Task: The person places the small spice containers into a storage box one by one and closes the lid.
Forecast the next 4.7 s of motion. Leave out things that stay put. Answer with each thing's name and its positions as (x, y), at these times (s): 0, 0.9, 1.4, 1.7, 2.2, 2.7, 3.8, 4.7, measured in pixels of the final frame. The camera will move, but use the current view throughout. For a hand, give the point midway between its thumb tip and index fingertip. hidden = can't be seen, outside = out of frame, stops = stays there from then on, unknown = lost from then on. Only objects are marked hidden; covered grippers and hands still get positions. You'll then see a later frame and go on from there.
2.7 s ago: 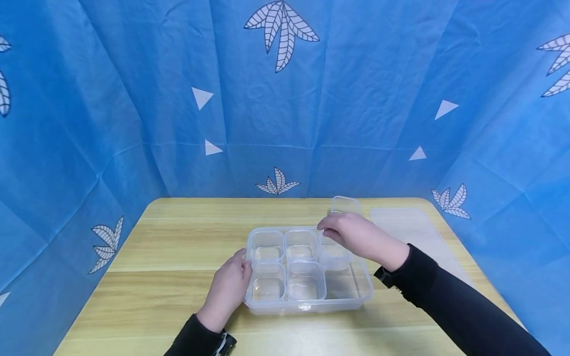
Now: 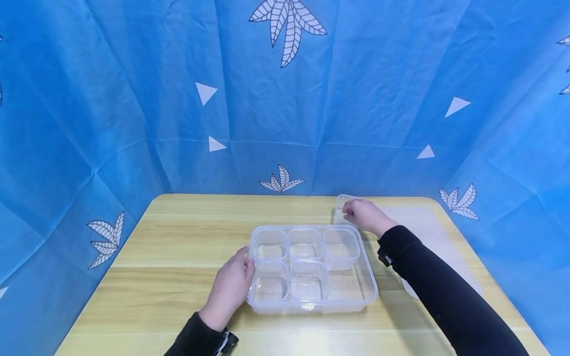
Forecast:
small clear plastic spice container: (346, 210) (348, 209) (350, 208) (356, 201) (362, 198) (366, 200) (368, 226) (365, 249)
right hand: (338, 216) (343, 219) (342, 215) (345, 209) (350, 207) (354, 212) (357, 245) (352, 267)

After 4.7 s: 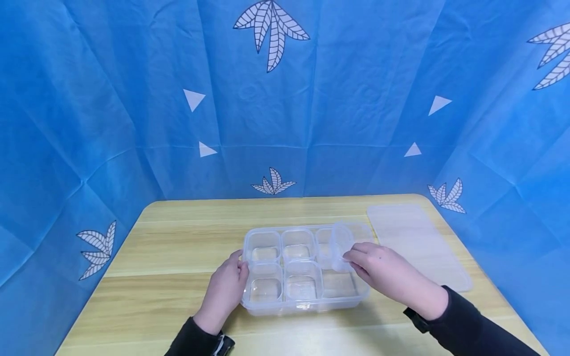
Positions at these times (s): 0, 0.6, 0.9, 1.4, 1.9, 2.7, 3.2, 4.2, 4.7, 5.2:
small clear plastic spice container: (351, 245) (346, 256) (345, 260) (344, 263) (342, 270) (341, 274) (340, 275) (340, 278) stops
right hand: (343, 264) (339, 275) (338, 278) (338, 282) (335, 286) (333, 290) stops

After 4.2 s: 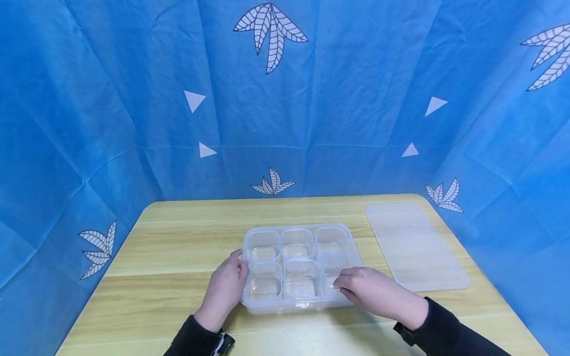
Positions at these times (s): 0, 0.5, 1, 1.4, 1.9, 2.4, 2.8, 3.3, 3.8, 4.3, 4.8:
right hand: (334, 292) (332, 292) (332, 292) (333, 290) (335, 282) (344, 274) (354, 265) (365, 254) (375, 250) (385, 249) (393, 249)

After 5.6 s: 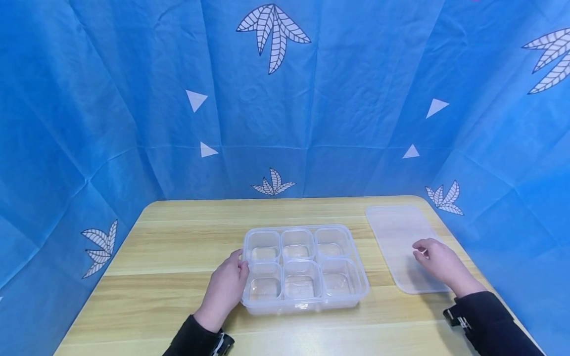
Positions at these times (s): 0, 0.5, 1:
right hand: (409, 252) (417, 250) (426, 248)

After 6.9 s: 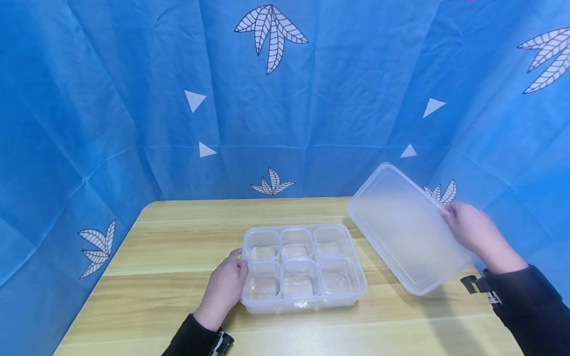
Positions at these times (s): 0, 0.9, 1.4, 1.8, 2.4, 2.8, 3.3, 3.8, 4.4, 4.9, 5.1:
translucent rectangular storage box lid: (409, 228) (393, 216) (380, 207) (367, 203) (344, 200) (323, 201) (303, 211) (298, 225) (301, 234) (300, 242) (299, 246)
left hand: (237, 257) (237, 257) (237, 256) (236, 254) (235, 255) (235, 255) (235, 256) (235, 256) (229, 256) (224, 258) (223, 260)
right hand: (438, 212) (418, 201) (406, 196) (392, 195) (367, 196) (351, 202) (332, 215) (324, 228) (319, 240) (317, 257) (315, 268)

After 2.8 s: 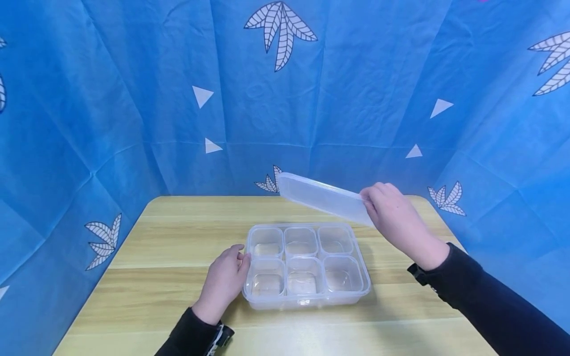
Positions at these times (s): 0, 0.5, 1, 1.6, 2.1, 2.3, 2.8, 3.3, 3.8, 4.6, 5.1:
translucent rectangular storage box lid: (329, 200) (308, 209) (304, 223) (306, 232) (306, 239) (305, 244) (303, 251) stops
left hand: (240, 252) (240, 253) (239, 253) (234, 252) (229, 255) (228, 256) (225, 257) (226, 257) (229, 254) (236, 248) (237, 246)
right hand: (357, 201) (338, 214) (330, 226) (325, 239) (322, 255) (321, 266) (314, 287) (316, 289) (318, 284) (333, 252) (349, 238)

